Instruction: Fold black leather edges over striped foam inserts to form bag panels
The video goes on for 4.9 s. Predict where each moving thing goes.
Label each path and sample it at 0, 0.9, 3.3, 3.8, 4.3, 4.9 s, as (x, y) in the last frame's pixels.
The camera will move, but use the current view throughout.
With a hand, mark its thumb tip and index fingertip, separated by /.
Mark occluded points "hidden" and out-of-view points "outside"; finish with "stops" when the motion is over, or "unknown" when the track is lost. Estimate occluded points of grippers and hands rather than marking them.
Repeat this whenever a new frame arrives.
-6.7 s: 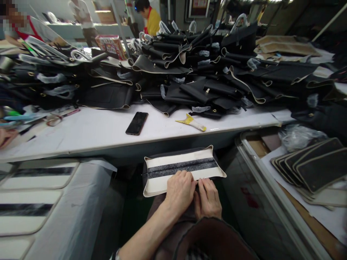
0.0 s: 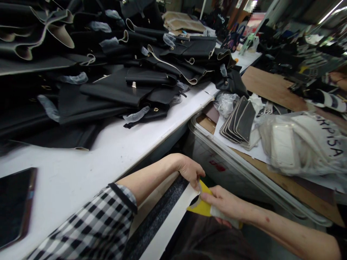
black leather bag with striped white insert: (165, 213) (163, 231) (155, 223) (155, 225) (156, 227) (159, 226)
yellow scraper tool with taped handle: (211, 207) (199, 222) hidden hidden hidden (186, 154)
left hand: (194, 188)/(206, 176) (200, 196)/(195, 188) (175, 168)/(174, 159) unknown
right hand: (200, 193)/(205, 209) (189, 195)/(191, 214) unknown

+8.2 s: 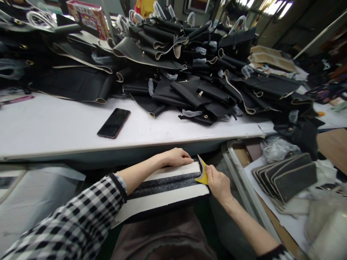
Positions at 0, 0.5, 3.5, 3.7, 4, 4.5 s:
black leather bag with striped white insert: (162, 188) (162, 186) (151, 185) (149, 185) (139, 188) (143, 187)
yellow scraper tool with taped handle: (209, 179) (220, 186) (114, 161) (116, 160) (116, 160) (118, 158)
left hand: (194, 161)/(193, 162) (166, 165)/(169, 153) (124, 173)/(126, 169) (109, 172)/(119, 171) (116, 180)/(113, 184) (114, 178)/(116, 183)
right hand: (208, 167)/(208, 174) (224, 175)/(209, 173) (94, 180)/(114, 169) (94, 180)/(115, 169) (94, 177)/(116, 168) (98, 175)/(118, 167)

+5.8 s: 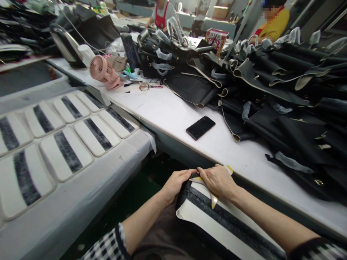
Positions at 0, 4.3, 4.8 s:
black leather bag with striped white insert: (230, 224) hidden (246, 231)
yellow scraper tool with taped handle: (216, 182) (174, 238) (181, 238)
right hand: (199, 171)/(205, 182) (181, 216)/(166, 215) unknown

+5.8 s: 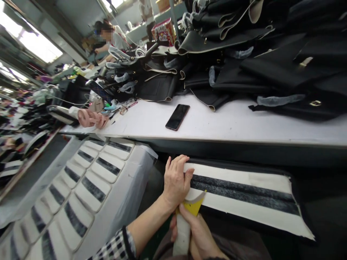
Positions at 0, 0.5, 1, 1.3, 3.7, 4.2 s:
black leather bag with striped white insert: (239, 194) (239, 198) (229, 196) (220, 190) (233, 192) hidden
yellow scraper tool with taped handle: (185, 222) (175, 252) (278, 116) (266, 122) (333, 133) (333, 133)
left hand: (190, 169)/(189, 159) (194, 171)/(191, 159) (176, 179)/(171, 161) (198, 184)/(187, 158) (205, 188)/(208, 168) unknown
right hand: (181, 203)/(172, 221) (183, 221)/(177, 226) (264, 126)/(273, 125) (256, 129)/(261, 115) unknown

